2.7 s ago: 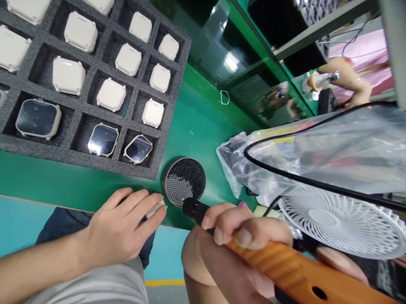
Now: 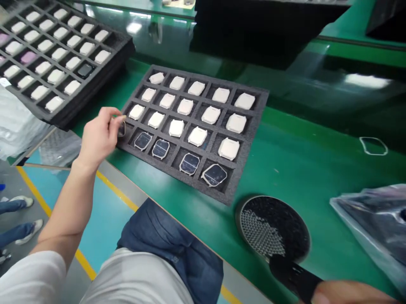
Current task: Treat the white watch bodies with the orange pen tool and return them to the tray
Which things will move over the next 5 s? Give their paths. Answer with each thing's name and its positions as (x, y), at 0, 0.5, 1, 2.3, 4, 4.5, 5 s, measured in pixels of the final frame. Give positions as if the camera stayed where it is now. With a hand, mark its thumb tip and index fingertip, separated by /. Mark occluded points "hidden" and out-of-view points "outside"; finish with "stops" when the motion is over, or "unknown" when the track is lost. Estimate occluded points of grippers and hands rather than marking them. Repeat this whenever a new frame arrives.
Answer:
orange pen-shaped electric tool: hidden hidden hidden outside (330, 302) outside outside
white watch body: (136, 111) (142, 111) (222, 235) (227, 240) stops
left hand: (121, 117)/(122, 115) (150, 107)/(137, 97) (200, 223)/(218, 225) (228, 249)/(242, 246) (229, 247)/(233, 243) (223, 251)/(240, 247) (225, 252)/(240, 246)

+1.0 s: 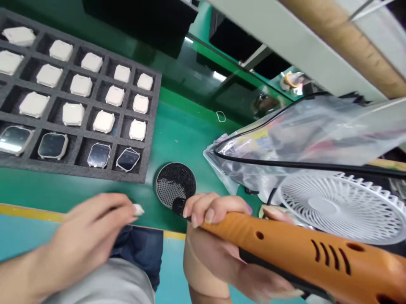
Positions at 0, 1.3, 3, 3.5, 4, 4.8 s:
orange pen-shaped electric tool: (279, 243) (212, 233) (180, 224) (219, 213) (208, 206) (200, 218)
white watch body: (134, 210) (147, 209) (146, 209) (147, 210) (149, 209) (149, 208)
left hand: (118, 209)/(132, 203) (148, 216)/(157, 207) (149, 214)/(151, 209) (144, 220)/(156, 209) (147, 219)/(157, 208) (148, 218)/(157, 210)
right hand: outside/(273, 213) (227, 227)/(198, 243) (203, 206)/(169, 224) (257, 247)/(228, 190) (201, 221)/(195, 197) (223, 229)/(199, 209)

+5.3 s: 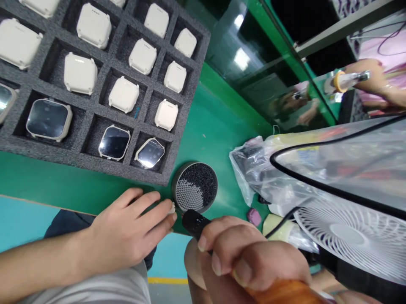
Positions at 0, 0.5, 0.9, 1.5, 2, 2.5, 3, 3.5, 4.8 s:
orange pen-shaped electric tool: (276, 293) (267, 293) (259, 294) outside (321, 297) outside (271, 294) (259, 287) outside

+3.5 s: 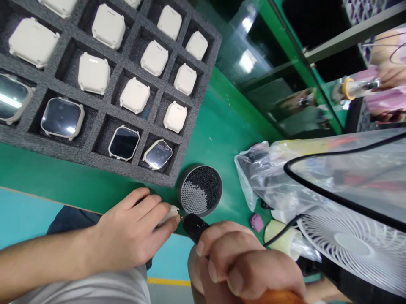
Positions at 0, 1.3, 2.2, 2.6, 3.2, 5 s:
orange pen-shaped electric tool: (270, 296) outside outside outside outside hidden
white watch body: (168, 215) (170, 214) (168, 214) (167, 214) (166, 214) outside
left hand: (168, 225)/(177, 218) (163, 232)/(174, 221) (166, 229)/(178, 218) (171, 228)/(179, 217) (170, 226)/(177, 215) unknown

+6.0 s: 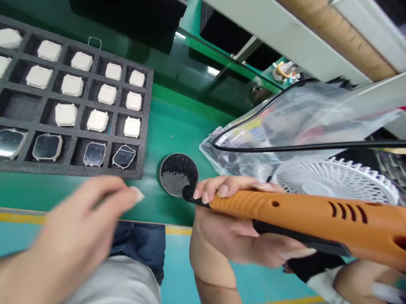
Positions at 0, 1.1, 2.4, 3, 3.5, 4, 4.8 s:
orange pen-shaped electric tool: (292, 218) (266, 234) hidden (207, 230) (219, 221) (230, 211) (213, 218)
white watch body: hidden (145, 193) (157, 209) (157, 210) (155, 209) (157, 210) (158, 212)
right hand: (324, 258)/(267, 187) (286, 261)/(251, 204) unknown

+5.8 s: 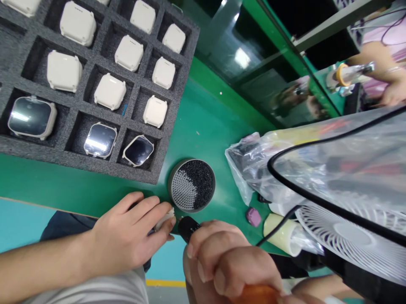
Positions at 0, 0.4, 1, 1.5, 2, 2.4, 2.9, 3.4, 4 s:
orange pen-shaped electric tool: (254, 295) (268, 302) outside (305, 293) (288, 301) (267, 286) hidden hidden (297, 283)
left hand: (167, 230)/(171, 221) (165, 228)/(170, 222) (164, 233)/(173, 219) (162, 227)/(171, 219) (165, 227)/(176, 220) (157, 224)/(177, 218) (160, 223)/(177, 218) (161, 225)/(176, 218) (164, 234)/(172, 222)
right hand: (283, 298)/(219, 288) (271, 302)/(218, 272) unknown

